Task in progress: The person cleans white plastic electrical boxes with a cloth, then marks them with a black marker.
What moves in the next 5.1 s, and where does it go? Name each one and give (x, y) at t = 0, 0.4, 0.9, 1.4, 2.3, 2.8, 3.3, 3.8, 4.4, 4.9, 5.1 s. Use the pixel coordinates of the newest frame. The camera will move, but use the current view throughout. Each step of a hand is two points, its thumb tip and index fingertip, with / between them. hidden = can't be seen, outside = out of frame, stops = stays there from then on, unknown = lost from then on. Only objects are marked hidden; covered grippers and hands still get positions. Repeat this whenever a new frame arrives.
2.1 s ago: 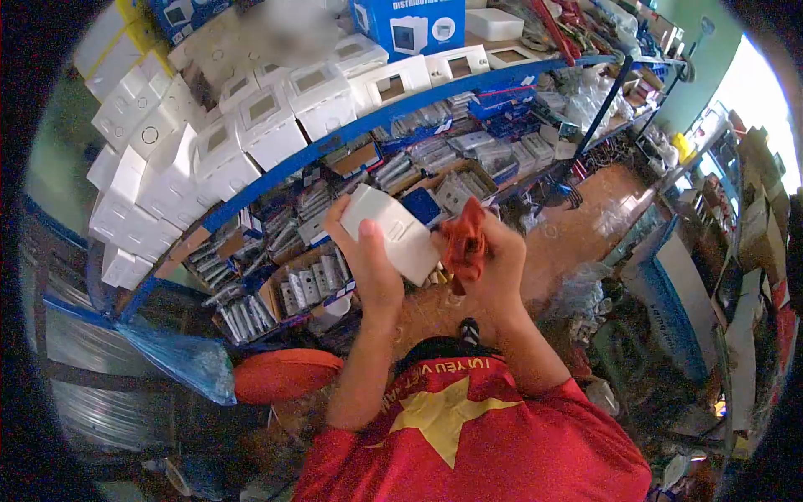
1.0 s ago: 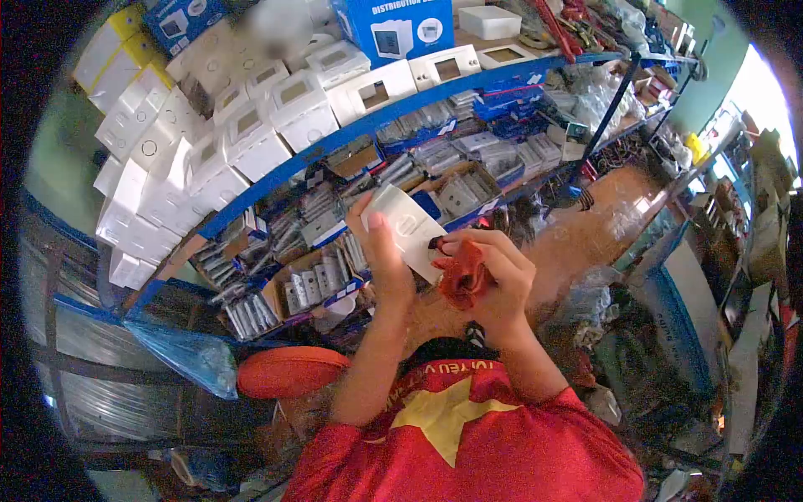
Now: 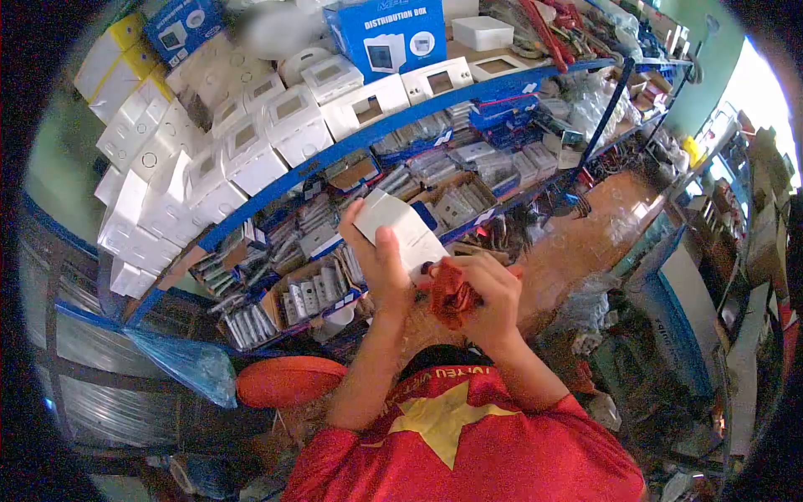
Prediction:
white plastic electrical box: (400, 233) (398, 231) (401, 233) (421, 255) (404, 234) (413, 256) (424, 282) (405, 275) (417, 297) (450, 294) (447, 288)
red-orange cloth: (452, 292) (459, 264) (454, 271) (489, 262) (456, 243) (487, 235) (456, 219) (453, 260) (459, 289) (492, 232) (484, 254)
left hand: (377, 226)/(361, 201) (411, 240)/(360, 205) (417, 239)/(362, 206) (379, 225)/(386, 213) (416, 240)/(376, 215) (375, 233)/(381, 220) (393, 250)/(401, 234) (365, 267)/(397, 223) (449, 324)/(409, 232) (464, 345)/(435, 243) (461, 341)/(436, 230)
right hand: (443, 284)/(450, 270) (446, 267)/(458, 240) (442, 281)/(449, 255) (459, 259)/(469, 238) (450, 249)/(463, 237) (476, 207)/(484, 195) (422, 205)/(428, 220) (460, 228)/(433, 206) (447, 288)/(443, 229) (478, 220)/(465, 222) (463, 252)/(447, 242)

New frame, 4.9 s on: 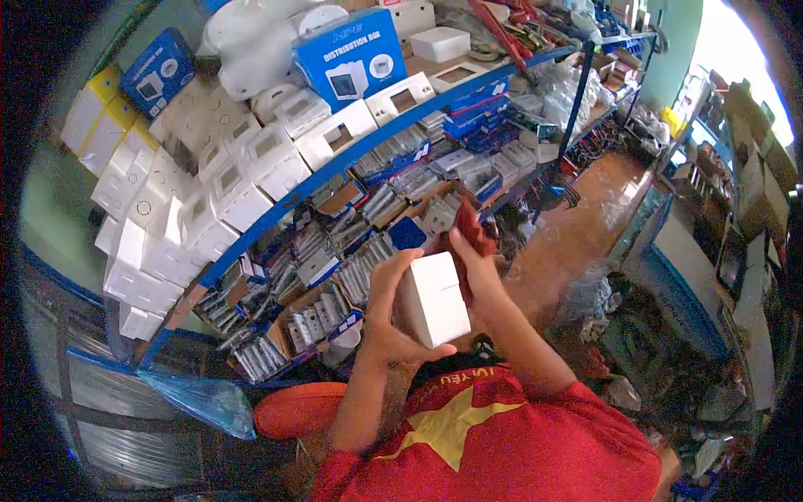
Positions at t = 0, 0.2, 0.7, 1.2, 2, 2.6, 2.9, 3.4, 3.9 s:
white plastic electrical box: (434, 299) (434, 294) (408, 273) (407, 304) (413, 286) (422, 301) (414, 300) (418, 277) (429, 296)
red-orange cloth: (470, 235) (466, 257) (485, 247) (411, 254) (451, 291) (449, 271) (466, 256) (484, 254) (476, 254)
left hand: (455, 345)/(413, 253) (453, 342)/(410, 240) (433, 311)/(374, 234) (423, 335)/(385, 258) (433, 329)/(400, 244) (438, 341)/(409, 249) (429, 347)/(385, 253) (441, 329)/(388, 233) (450, 331)/(393, 245)
right hand: (454, 226)/(444, 229) (445, 258)/(430, 251) (517, 202)/(477, 184) (396, 220)/(395, 225) (439, 281)/(452, 283) (431, 261)/(447, 265) (450, 235)/(459, 240) (504, 211)/(494, 214) (474, 229)/(457, 226)

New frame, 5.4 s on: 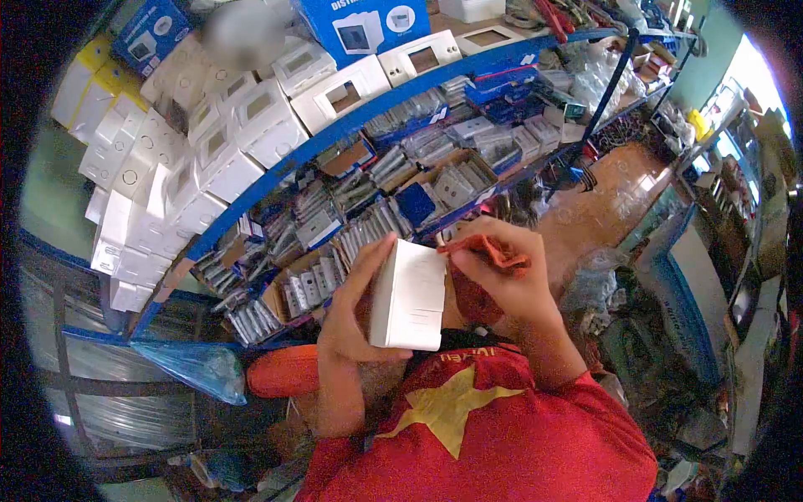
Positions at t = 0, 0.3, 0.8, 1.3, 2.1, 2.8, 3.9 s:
white plastic electrical box: (409, 295) (411, 299) (415, 305) (418, 306) (443, 302) (446, 315) (319, 311)
red-orange cloth: (482, 272) (474, 276) (471, 284) (472, 286) (511, 288) (502, 298) (460, 321)
left hand: (414, 356)/(389, 240) (419, 349)/(391, 241) (418, 341)/(397, 251) (425, 340)/(404, 257) (447, 341)/(428, 253) (445, 349)/(443, 266) (347, 375)/(275, 270)
right hand: (452, 260)/(454, 243) (440, 276)/(447, 262) (445, 273)/(451, 261) (445, 280)/(448, 265) (503, 256)/(504, 246) (478, 300)/(480, 281) (443, 296)/(444, 290)

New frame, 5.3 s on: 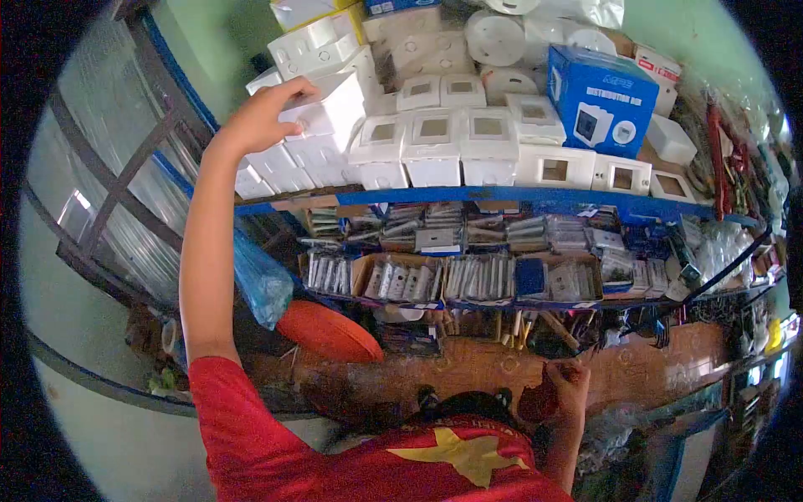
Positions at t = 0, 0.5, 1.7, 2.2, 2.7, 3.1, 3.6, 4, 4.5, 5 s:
red-orange cloth: (541, 397) (552, 383) (591, 391) (603, 405) (616, 364) (497, 307) (410, 335) (452, 363) (404, 364) (420, 372)
white plastic electrical box: (670, 139) (670, 139) (670, 139) (671, 144) (648, 286) (476, 300) (402, 336) (406, 350) (420, 318) (395, 321)
left hand: (295, 132)/(312, 92) (316, 140)/(336, 109) (699, 153)/(710, 120) (684, 159)/(657, 119) (626, 329)/(630, 235) (447, 289)/(497, 282) (376, 327)/(414, 319) (371, 350)/(406, 331) (407, 347)/(419, 304) (396, 345)/(377, 296)
right hand: (548, 366)/(550, 364) (548, 357)/(549, 358) (602, 364)/(600, 365) (633, 381)/(625, 380) (664, 354)/(672, 320) (486, 329)/(497, 309) (407, 341)/(413, 335) (457, 326)/(465, 324) (404, 359)/(409, 354) (423, 365)/(426, 356)

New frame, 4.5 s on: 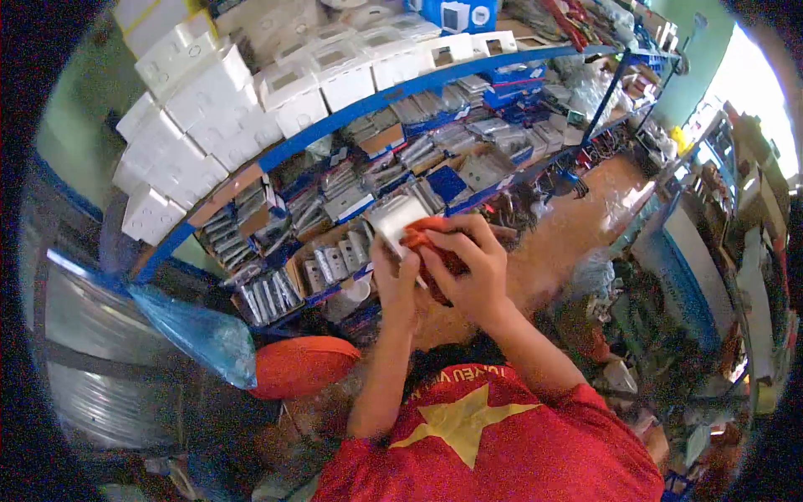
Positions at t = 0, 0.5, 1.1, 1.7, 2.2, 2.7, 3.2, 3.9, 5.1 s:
red-orange cloth: (433, 251) (438, 274) (404, 295) (409, 303) (396, 304) (380, 316) (375, 302) (422, 268) (389, 258)
white plastic electrical box: (401, 228) (378, 252) (355, 249) (345, 245) (340, 249) (314, 249) (327, 257) (339, 236) (375, 286)
left hand: (413, 254)/(389, 223) (397, 268)/(343, 245) (383, 277)/(318, 243) (359, 269)/(305, 232) (334, 272)/(307, 236) (311, 279)/(281, 241) (318, 276)/(303, 241) (356, 284)/(297, 215) (396, 336)/(357, 239)
right hand: (429, 249)/(432, 235) (436, 267)/(433, 255) (401, 287)/(394, 268) (408, 303)/(402, 288) (395, 301)/(386, 288) (382, 320)/(372, 309) (378, 311)/(372, 300) (419, 257)/(417, 242) (384, 263)/(386, 256)

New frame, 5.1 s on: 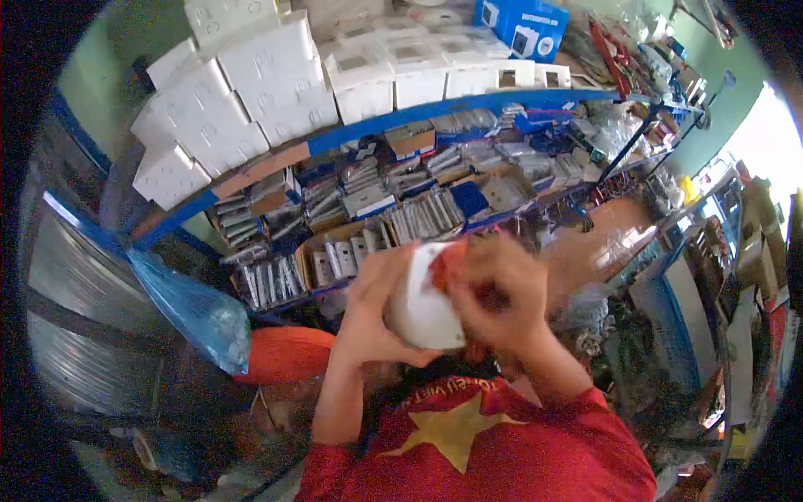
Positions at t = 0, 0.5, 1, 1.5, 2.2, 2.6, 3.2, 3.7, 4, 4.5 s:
red-orange cloth: (462, 276) (507, 260) (522, 297) (523, 280) (485, 262) (492, 267) (476, 298) (490, 292) (518, 287) (600, 206)
white plastic electrical box: (427, 299) (468, 309) (485, 294) (462, 273) (454, 276) (450, 279) (451, 283) (444, 285) (477, 266) (579, 191)
left hand: (437, 350)/(417, 248) (473, 363)/(472, 263) (470, 350)/(462, 240) (473, 314)/(423, 236) (468, 297)/(431, 248) (472, 306)/(426, 259) (461, 308)/(432, 274) (452, 306)/(422, 277) (479, 285)/(454, 251) (572, 169)/(557, 163)
right hand: (454, 280)/(462, 274) (499, 241)/(514, 234) (526, 264)/(514, 251) (514, 270)/(518, 259) (477, 246)/(481, 240) (480, 250)/(484, 241) (473, 296)/(477, 286) (479, 257)/(488, 256) (516, 256)/(524, 254) (592, 226)/(588, 175)

